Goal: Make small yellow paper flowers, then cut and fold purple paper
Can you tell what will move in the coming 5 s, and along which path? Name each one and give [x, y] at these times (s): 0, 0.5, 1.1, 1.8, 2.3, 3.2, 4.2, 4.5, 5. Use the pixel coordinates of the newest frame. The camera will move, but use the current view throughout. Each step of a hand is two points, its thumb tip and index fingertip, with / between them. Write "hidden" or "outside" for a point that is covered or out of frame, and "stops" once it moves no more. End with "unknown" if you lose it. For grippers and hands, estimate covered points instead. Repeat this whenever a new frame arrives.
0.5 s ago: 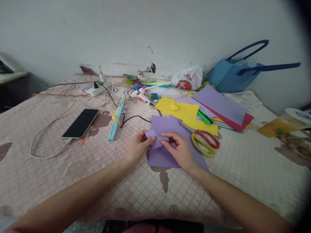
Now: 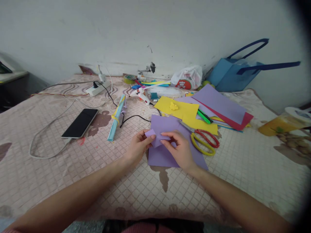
left hand: [157, 136]/[154, 135] [155, 135]/[153, 136] [155, 135]/[153, 136] [155, 135]/[154, 137] [156, 138]/[157, 136] [156, 137]/[156, 135] [163, 150]/[158, 139] [158, 145]/[159, 139] [158, 144]/[160, 141]
right hand: [163, 140]/[161, 136] [164, 140]/[160, 137] [163, 142]/[160, 141] [164, 143]/[160, 143] [163, 144]/[162, 144] [166, 141]/[165, 141] stops

